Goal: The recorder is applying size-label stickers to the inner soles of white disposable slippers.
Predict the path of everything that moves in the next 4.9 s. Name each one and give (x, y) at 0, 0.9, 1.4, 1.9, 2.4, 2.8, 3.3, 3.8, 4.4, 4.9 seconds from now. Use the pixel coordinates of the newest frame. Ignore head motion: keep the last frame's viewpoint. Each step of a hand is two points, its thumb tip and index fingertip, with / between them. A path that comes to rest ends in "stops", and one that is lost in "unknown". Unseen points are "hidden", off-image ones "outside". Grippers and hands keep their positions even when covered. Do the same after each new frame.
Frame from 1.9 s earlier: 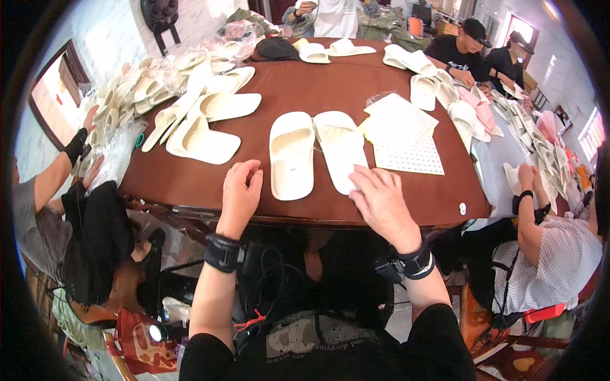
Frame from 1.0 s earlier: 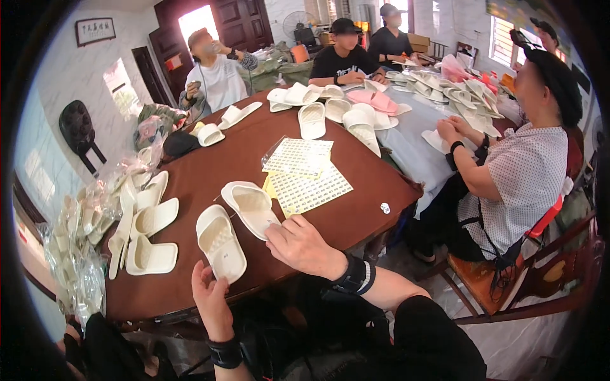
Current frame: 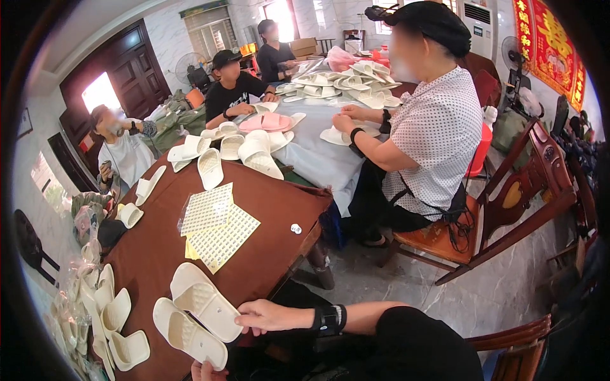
white slipper: (189, 335) (166, 340) (177, 298) (199, 233) (205, 233) (192, 184) (228, 152) (228, 152) (228, 152) hidden
white slipper: (206, 301) (198, 306) (203, 253) (236, 200) (249, 201) (235, 162) (248, 146) (248, 146) (248, 146) hidden
left hand: (205, 361)/(204, 355) (221, 354)/(202, 341) (190, 342)/(182, 333) (166, 333)/(164, 332) (171, 334)/(169, 333) (171, 334)/(170, 333) (171, 337)/(169, 335) (170, 337)/(167, 334) (125, 354)/(112, 350) (115, 362)/(102, 355)
right hand: (235, 318)/(237, 321) (227, 336)/(218, 333) (233, 296)/(226, 285) (255, 238)/(249, 232) (266, 234)/(260, 229) (242, 183)/(236, 184) (210, 196)/(209, 194) (203, 267)/(196, 267) (214, 285)/(208, 286) (209, 289)/(204, 290)

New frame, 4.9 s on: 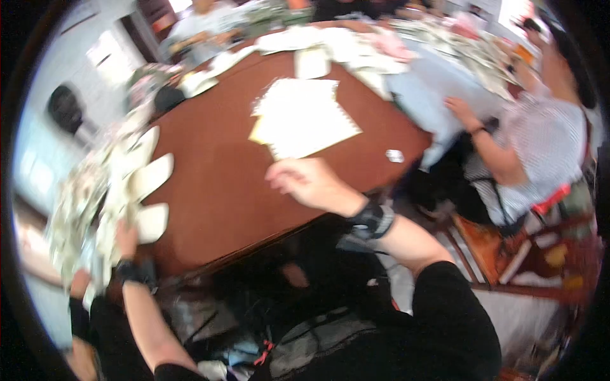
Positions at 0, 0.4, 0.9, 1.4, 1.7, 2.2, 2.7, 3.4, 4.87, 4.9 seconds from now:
white slipper: (148, 222) (150, 222) (188, 202) (224, 200) (224, 200) (224, 200) (224, 200) (232, 196) (212, 247) (212, 247)
white slipper: (151, 176) (151, 176) (155, 172) (190, 144) (190, 144) (190, 144) (190, 144) (190, 144) (225, 168) (224, 167)
white slipper: hidden (95, 267) (95, 267) (95, 267) (118, 263) (123, 228) (125, 180) (133, 189) stops
left hand: (123, 228)/(112, 219) (136, 227)/(131, 219) (174, 206)/(169, 200) (177, 192)/(171, 178) (117, 249)/(109, 240) (127, 249)/(115, 237) (157, 216)/(148, 196) (208, 191)/(192, 168) (189, 240)/(170, 216) (189, 239)/(170, 215)
right hand: (274, 179)/(266, 178) (293, 174)/(284, 175) (298, 171)/(289, 172) (302, 169)/(294, 170) (299, 172)/(291, 174) (302, 182)/(292, 182) (300, 182)/(290, 183) (292, 176)/(283, 176) (264, 170)/(260, 147) (263, 172)/(260, 147)

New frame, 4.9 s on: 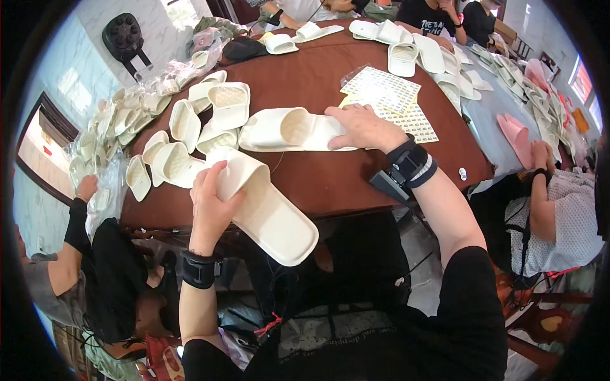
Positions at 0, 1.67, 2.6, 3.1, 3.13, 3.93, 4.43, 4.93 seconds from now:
white slipper: (261, 207) (272, 142) stops
white slipper: (294, 130) (323, 135) stops
small size-label sticker: hidden hidden (392, 137) (388, 142) (388, 142) (339, 148) (329, 151) (335, 154)
left hand: (235, 192)/(223, 162) (309, 203)/(311, 180) (311, 181)/(311, 173) unknown
right hand: (334, 147)/(335, 122) (397, 116)/(389, 109) (390, 138)/(380, 131) (387, 142)/(376, 132) (387, 141)/(376, 132) (343, 146)/(337, 133) (339, 146)/(328, 134) (342, 140)/(330, 132)

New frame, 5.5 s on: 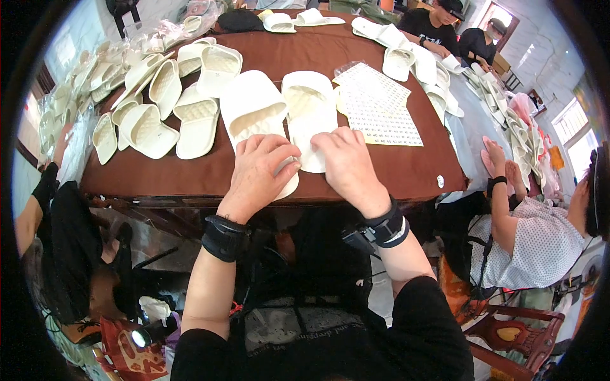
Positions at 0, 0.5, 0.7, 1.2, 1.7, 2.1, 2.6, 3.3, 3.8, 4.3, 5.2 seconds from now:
right hand: (327, 151)/(318, 141) (337, 141)/(324, 134) (331, 151)/(319, 141) (328, 155)/(320, 142) (332, 150)/(318, 139) (338, 143)/(325, 134) (340, 135)/(328, 124) (342, 138)/(334, 126) (326, 134)/(317, 124) (369, 125)/(367, 116) (365, 136)/(363, 130)

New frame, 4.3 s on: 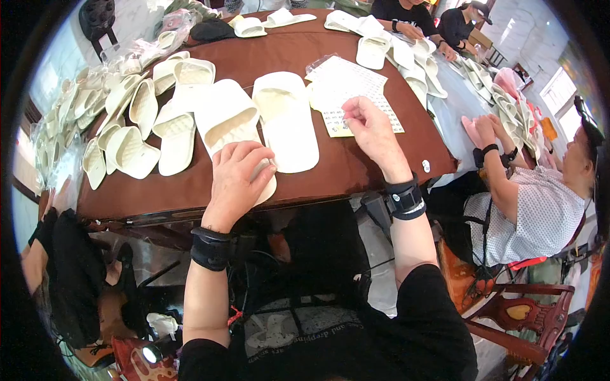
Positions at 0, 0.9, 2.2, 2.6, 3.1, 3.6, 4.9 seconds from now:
right hand: (347, 118)/(344, 109) (344, 129)/(342, 123) (354, 132)/(344, 125) (346, 132)/(336, 126) (343, 135)/(336, 129) (346, 129)/(339, 121) (348, 129)/(343, 120)

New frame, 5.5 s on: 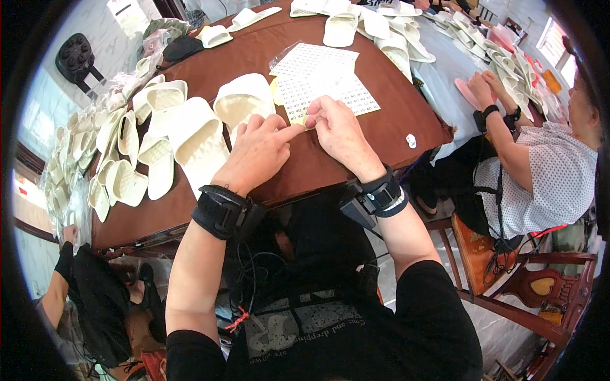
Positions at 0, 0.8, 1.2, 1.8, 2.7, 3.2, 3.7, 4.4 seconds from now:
right hand: (322, 117)/(313, 112) (319, 117)/(310, 111) (324, 113)/(315, 107) (332, 111)/(325, 102) (316, 118)/(306, 110) (317, 117)/(306, 109) (317, 116)/(307, 107) (329, 110)/(317, 98)

